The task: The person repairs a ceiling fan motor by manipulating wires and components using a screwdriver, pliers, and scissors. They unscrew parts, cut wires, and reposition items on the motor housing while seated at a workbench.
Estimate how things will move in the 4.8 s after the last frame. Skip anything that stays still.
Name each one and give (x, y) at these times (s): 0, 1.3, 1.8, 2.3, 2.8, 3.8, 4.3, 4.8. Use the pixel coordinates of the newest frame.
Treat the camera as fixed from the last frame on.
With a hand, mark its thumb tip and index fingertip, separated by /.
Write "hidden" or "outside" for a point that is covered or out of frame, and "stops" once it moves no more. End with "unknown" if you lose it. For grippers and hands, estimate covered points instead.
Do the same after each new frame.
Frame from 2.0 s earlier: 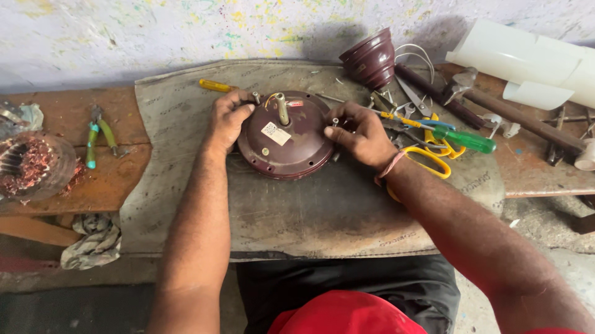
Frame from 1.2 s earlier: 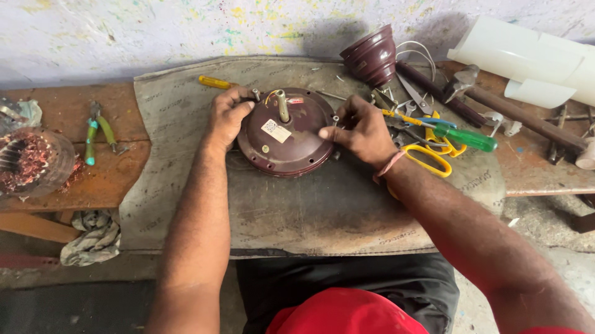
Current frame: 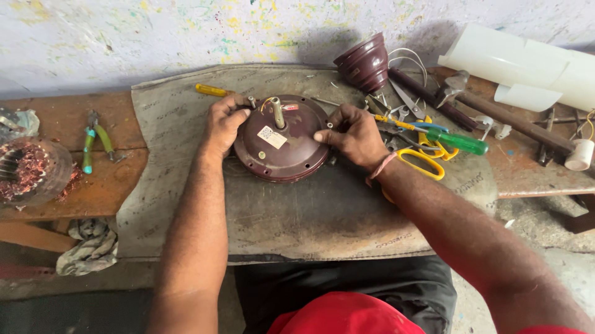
right hand: (316, 135)/(330, 130) (327, 133)/(328, 120) (325, 133)/(324, 129) (320, 132)/(331, 129) (323, 135)/(345, 131) (317, 130)/(338, 125) (320, 134)/(344, 137) (323, 133)/(335, 131)

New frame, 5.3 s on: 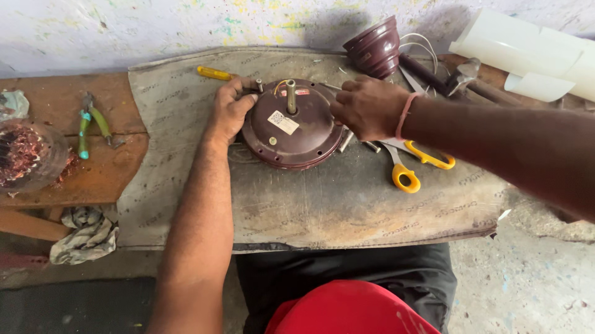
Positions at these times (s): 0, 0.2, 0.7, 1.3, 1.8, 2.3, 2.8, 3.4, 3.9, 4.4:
silver bolt: hidden hidden hidden hidden hidden (170, 146) (173, 146) (300, 141) (285, 157) (284, 166)
left hand: (254, 98)/(258, 88) (254, 95)/(258, 88) (250, 93)/(255, 86) (250, 97)/(254, 90) (337, 123)/(340, 113) (303, 153)/(307, 148) (171, 151)/(174, 142) (286, 137)/(288, 126) (274, 152)/(274, 147) (277, 160)/(277, 156)
right hand: (340, 121)/(340, 111) (337, 117)/(352, 122) (427, 120)/(439, 111) (476, 142)/(493, 128) (460, 277)/(473, 283) (438, 139)/(442, 133) (434, 138)/(439, 137) stops

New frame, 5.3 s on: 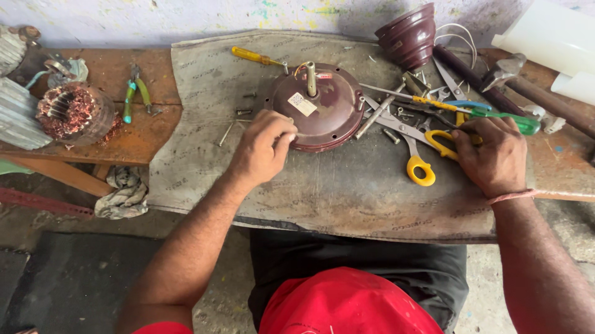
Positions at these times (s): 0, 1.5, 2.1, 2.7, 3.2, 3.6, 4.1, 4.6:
maroon ceiling fan motor housing: (314, 108) (314, 108) (316, 106) (314, 108) (313, 110) (314, 110) (300, 107) (300, 107)
left hand: (289, 131)/(288, 128) (302, 133)/(291, 129) (305, 133)/(287, 134) (358, 135)/(348, 129) (354, 132)/(347, 122) (356, 131)/(343, 124) (244, 57)/(243, 58) (278, 76)/(281, 73)
right hand: (456, 133)/(464, 133) (459, 133)/(466, 132) (460, 132)/(467, 131) (461, 131)/(470, 131) (459, 132)/(468, 134) (462, 131)/(470, 133) (347, 125)/(340, 109) (330, 122)/(348, 121)

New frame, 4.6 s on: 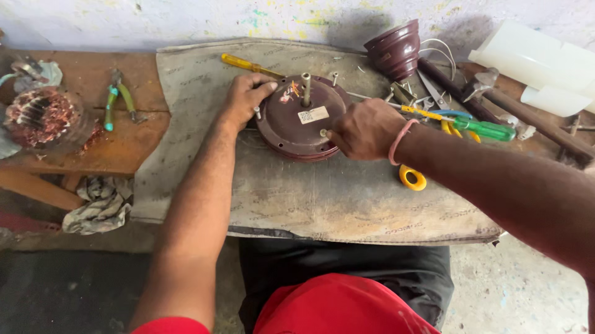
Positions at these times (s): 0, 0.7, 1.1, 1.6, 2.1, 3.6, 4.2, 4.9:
right hand: (331, 134)/(347, 133) (327, 138)/(336, 127) (327, 139)/(338, 129) (334, 141)/(354, 137) (327, 134)/(336, 127) (331, 144)/(349, 140) (327, 142)/(340, 134) (327, 144)/(342, 136)

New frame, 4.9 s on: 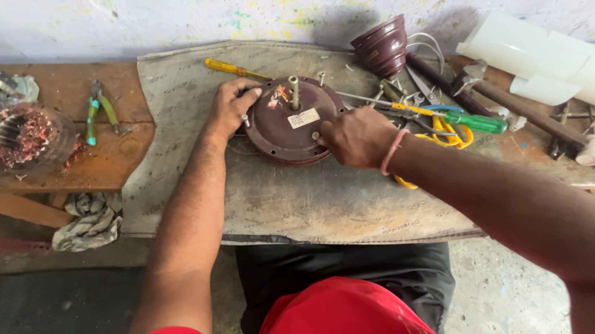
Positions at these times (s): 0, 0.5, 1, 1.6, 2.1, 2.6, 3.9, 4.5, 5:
maroon ceiling fan motor housing: (293, 121) (293, 121) (293, 121) (293, 121) (293, 121) (293, 121) (308, 118) (307, 120) (317, 117)
left hand: (258, 91)/(261, 87) (256, 89)/(260, 85) (259, 90)/(262, 86) (260, 88)/(263, 84) (260, 88)/(263, 84) (257, 89)/(261, 85) (310, 99)/(275, 70) (305, 113)/(326, 93) (342, 144)/(322, 132)
right hand: (320, 143)/(335, 133) (322, 141)/(340, 135) (329, 142)/(335, 129) (327, 143)/(340, 135) (325, 142)/(335, 126) (328, 140)/(331, 129) (423, 114)/(436, 119) (422, 134)/(435, 138) (421, 135)/(435, 140)

